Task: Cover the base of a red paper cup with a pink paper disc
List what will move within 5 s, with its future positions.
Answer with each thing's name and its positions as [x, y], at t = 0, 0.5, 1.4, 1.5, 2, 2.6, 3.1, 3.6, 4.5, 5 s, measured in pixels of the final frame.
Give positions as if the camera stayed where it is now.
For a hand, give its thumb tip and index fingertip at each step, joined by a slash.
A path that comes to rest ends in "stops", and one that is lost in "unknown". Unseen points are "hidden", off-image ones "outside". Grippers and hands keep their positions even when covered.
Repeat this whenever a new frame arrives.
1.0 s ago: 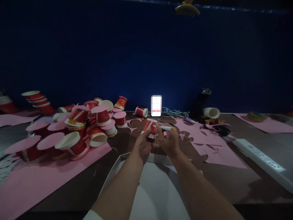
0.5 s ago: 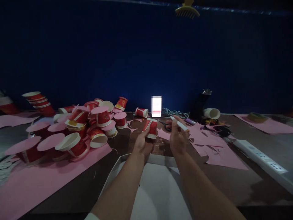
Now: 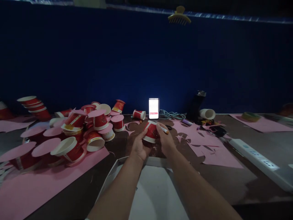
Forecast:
red paper cup: [151, 133] [147, 130] [145, 130] [145, 130] [145, 130] [145, 130] [147, 130] stops
white glue pen with orange end: [163, 130] [172, 127] [161, 131] [161, 131] [160, 131] [160, 131] [166, 129] [164, 129] stops
right hand: [158, 124]/[158, 123] [168, 124]/[169, 116] [154, 131]/[151, 128] [154, 131]/[151, 128] [154, 130]/[151, 128] [153, 131]/[151, 129] [159, 127]/[156, 124] [157, 129]/[155, 126] stops

